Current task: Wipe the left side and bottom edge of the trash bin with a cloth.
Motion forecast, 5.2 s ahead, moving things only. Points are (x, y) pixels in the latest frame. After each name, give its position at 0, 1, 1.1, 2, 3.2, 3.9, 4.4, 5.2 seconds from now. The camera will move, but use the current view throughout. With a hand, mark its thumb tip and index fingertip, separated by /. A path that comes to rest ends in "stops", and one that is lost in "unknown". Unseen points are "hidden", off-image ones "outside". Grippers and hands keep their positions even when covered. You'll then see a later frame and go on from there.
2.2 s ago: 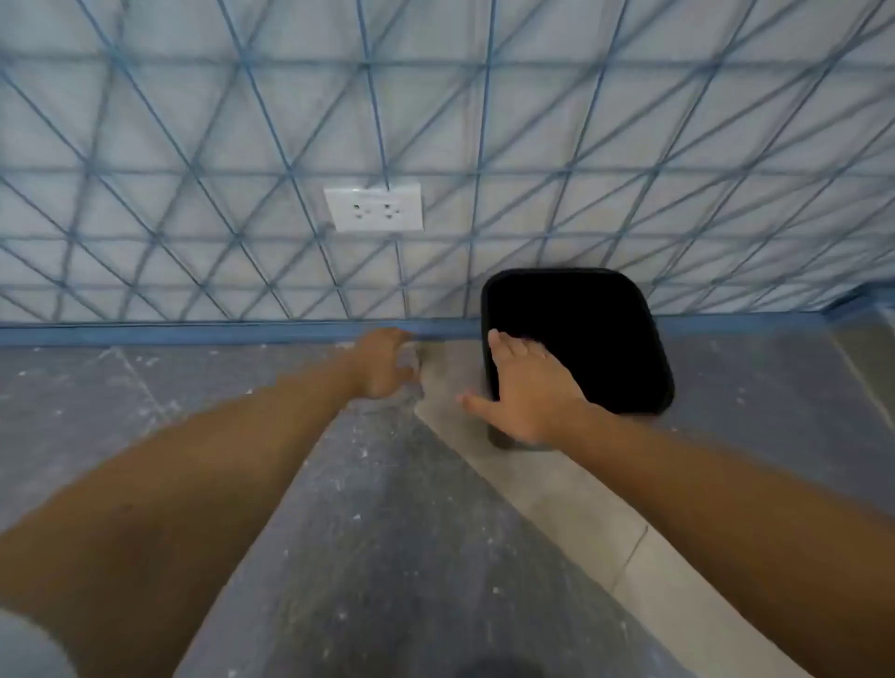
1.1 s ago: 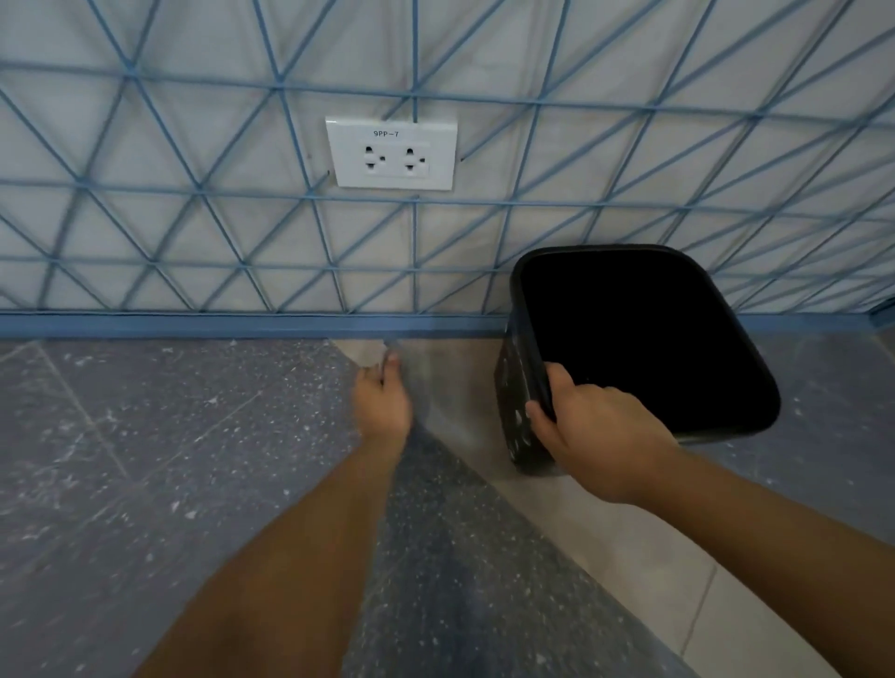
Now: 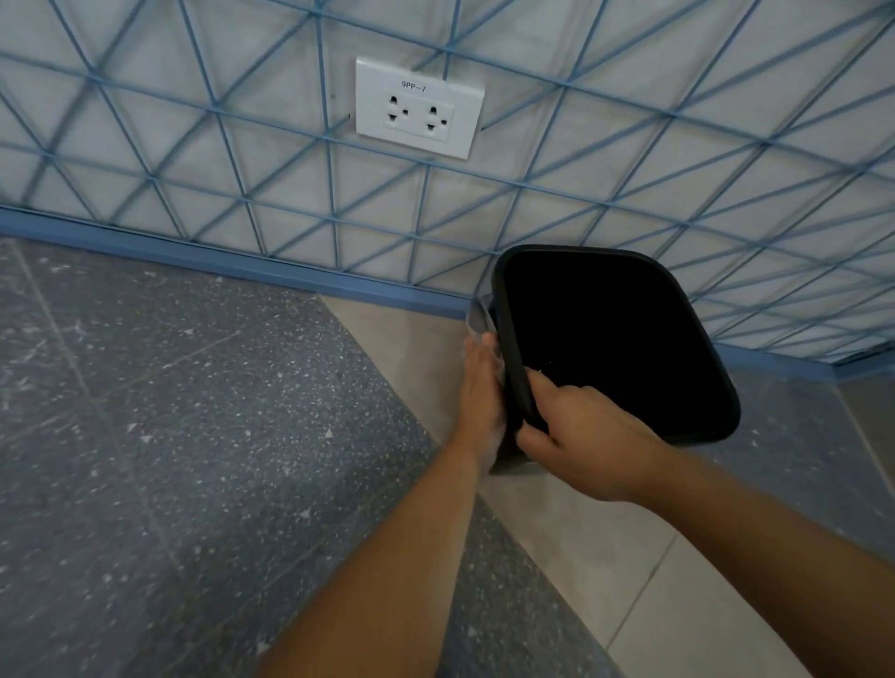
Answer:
black plastic trash bin: (608, 352) (603, 352) (604, 351) (598, 349) (594, 349) (592, 345) (589, 340) (586, 339)
gray cleaning cloth: (482, 338) (476, 333) (479, 340) (472, 333) (465, 325) (466, 322) (467, 339) (460, 333)
left hand: (500, 328)/(496, 334) (493, 326)/(495, 334) (489, 333)/(493, 348) (496, 327)/(503, 329) (474, 329)/(488, 321) (472, 331)/(490, 325) (469, 340)/(488, 348) (462, 346)/(496, 339)
right hand: (510, 418)/(505, 378) (504, 420)/(501, 390) (506, 421)/(501, 388) (504, 419)/(504, 396) (494, 420)/(498, 401) (493, 416)/(496, 399) (492, 410)/(497, 394) (483, 407)/(491, 394)

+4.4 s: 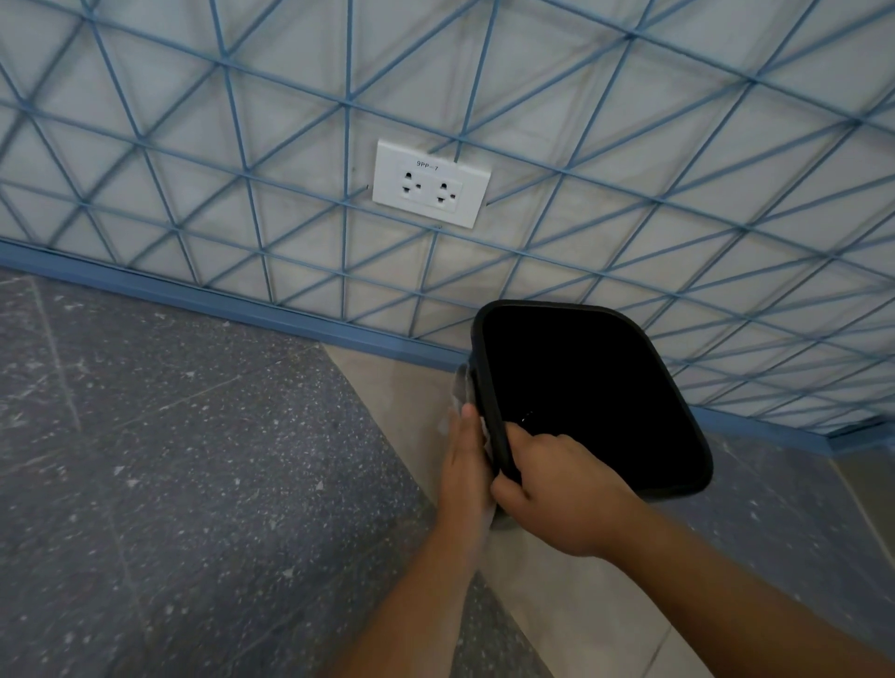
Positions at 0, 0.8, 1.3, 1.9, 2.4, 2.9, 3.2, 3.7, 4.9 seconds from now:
gray cleaning cloth: (464, 397) (458, 391) (456, 401) (451, 387) (453, 381) (455, 372) (451, 371) (456, 384) (458, 356)
left hand: (467, 399)/(485, 407) (459, 403)/(493, 398) (462, 416)/(495, 410) (460, 402)/(494, 408) (462, 379)/(475, 376) (460, 387)/(486, 389) (452, 380)/(480, 377) (458, 393)/(484, 388) (458, 350)/(482, 355)
right hand: (488, 472)/(493, 455) (479, 469)/(487, 455) (478, 464)/(481, 450) (473, 462)/(476, 446) (476, 465)/(481, 453) (476, 464)/(483, 454) (474, 462)/(483, 455) (477, 462)/(483, 457) (479, 465)/(495, 462)

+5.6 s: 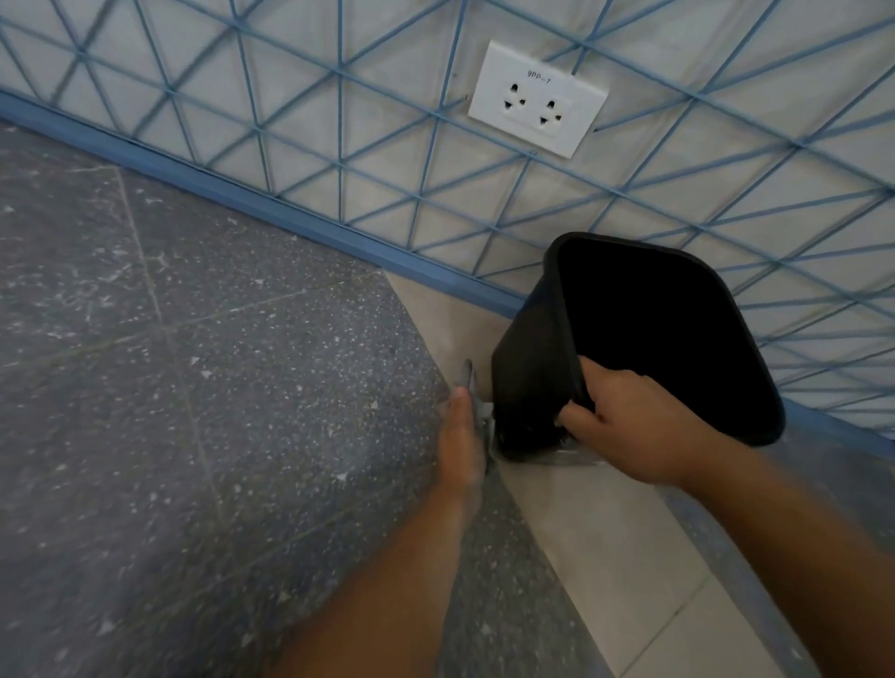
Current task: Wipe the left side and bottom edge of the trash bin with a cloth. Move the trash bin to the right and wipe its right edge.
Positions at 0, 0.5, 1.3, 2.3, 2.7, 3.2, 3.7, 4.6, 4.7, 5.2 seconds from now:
black plastic trash bin: (636, 347) (629, 342) (639, 351) (640, 356) (641, 358) (647, 359) (645, 346) (645, 361) (652, 365) (696, 399)
gray cleaning cloth: (478, 408) (509, 404) (506, 390) (520, 393) (505, 399) (505, 374) (528, 350) (480, 405) (479, 398) (503, 378)
left hand: (457, 383)/(474, 362) (526, 381)/(510, 381) (514, 376)/(511, 369) (527, 386)/(514, 363) (521, 388)/(505, 372) (506, 360)/(513, 371) (559, 321)/(548, 297) (473, 372)/(483, 365) (475, 364)/(483, 369) (496, 341)/(518, 324)
right hand: (556, 403)/(562, 398) (564, 415)/(555, 396) (575, 426)/(573, 416) (576, 430)/(585, 432) (575, 432)/(590, 436) (580, 430)/(600, 445) (579, 383)/(605, 432) (588, 381)/(571, 396) (623, 428)/(604, 391) (660, 446)/(677, 450)

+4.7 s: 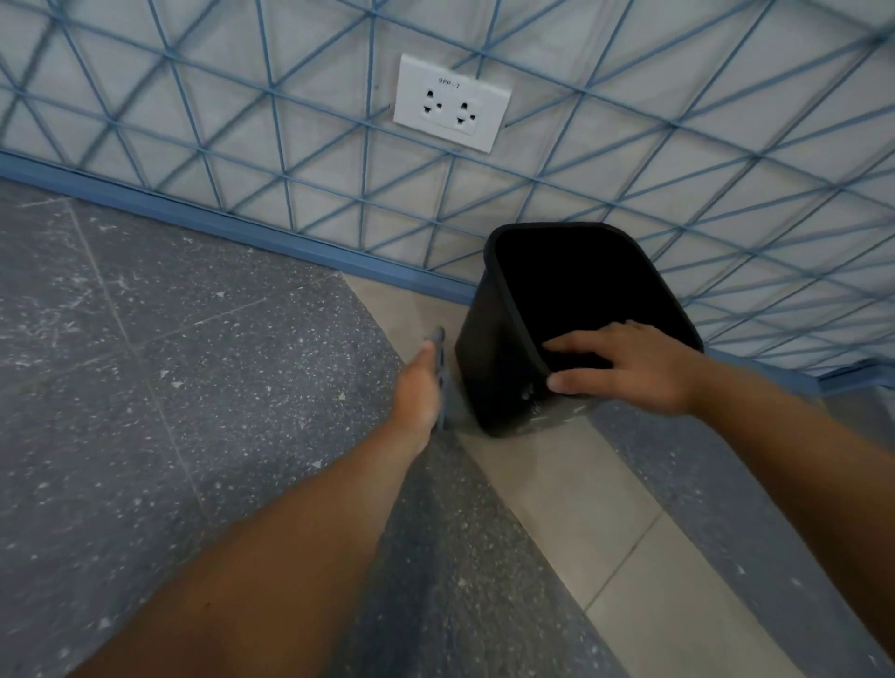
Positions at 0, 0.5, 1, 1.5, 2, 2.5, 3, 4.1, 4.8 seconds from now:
black plastic trash bin: (573, 322) (615, 348) (590, 334) (576, 314) (584, 317) (587, 312) (587, 317) (586, 323) (577, 323)
gray cleaning cloth: (439, 375) (454, 352) (437, 340) (462, 334) (486, 282) (487, 285) (472, 289) (473, 285) (462, 296)
left hand: (430, 344)/(441, 349) (443, 318)/(464, 302) (426, 312)/(450, 323) (452, 325)/(478, 319) (487, 275)/(493, 283) (494, 278)/(493, 275) (491, 272)/(492, 275) (483, 275)/(482, 273) (471, 291)/(472, 266)
right hand: (549, 376)/(541, 352) (588, 391)/(606, 395) (518, 309)/(518, 312) (530, 355)/(544, 378) (508, 372)/(541, 388) (510, 376)/(536, 387) (508, 376)/(537, 391) (499, 372)/(530, 396) (491, 380)/(518, 401)

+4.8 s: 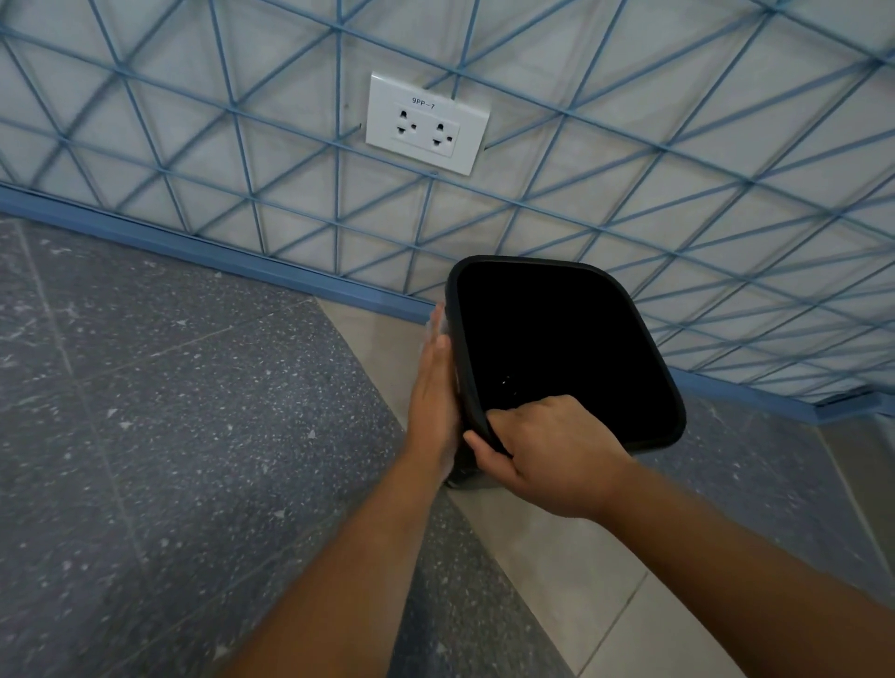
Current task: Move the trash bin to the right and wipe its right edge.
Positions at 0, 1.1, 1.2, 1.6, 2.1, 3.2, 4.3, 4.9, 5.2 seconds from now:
left hand: (445, 326)/(447, 296) (444, 310)/(450, 311) (447, 313)/(459, 314) (443, 326)/(453, 309) (432, 306)/(457, 324) (437, 315)/(450, 316) (427, 307)/(456, 319) (422, 318)/(455, 328) (428, 312)/(464, 325)

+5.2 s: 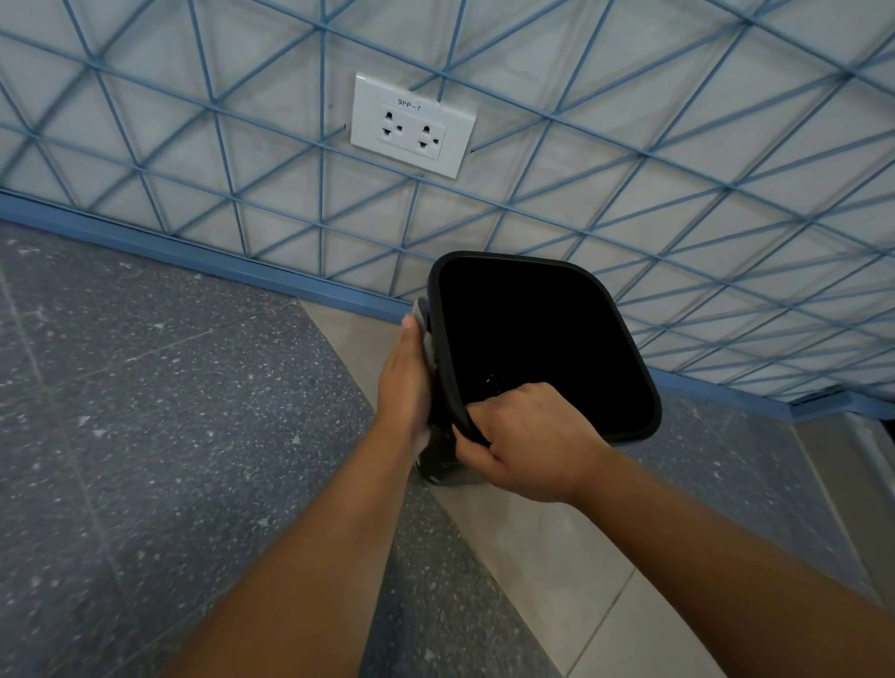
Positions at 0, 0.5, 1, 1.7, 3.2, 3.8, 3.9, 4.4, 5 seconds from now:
black plastic trash bin: (537, 358) (538, 363) (516, 362) (526, 374) (544, 378) stops
gray cleaning cloth: (424, 333) (422, 307) (366, 402) (428, 422) (436, 400) (440, 395) (434, 396) (433, 392) (418, 390)
left hand: (414, 315)/(450, 328) (425, 307)/(451, 313) (341, 375)/(360, 372) (440, 399)/(432, 362) (436, 386)/(436, 352) (433, 388)/(434, 358) (445, 398)/(439, 361) (435, 384)/(438, 355) (443, 379)/(442, 343)
right hand: (449, 426)/(489, 447) (454, 434)/(493, 453) (459, 435)/(501, 455) (453, 445)/(496, 469) (456, 449)/(494, 469) stops

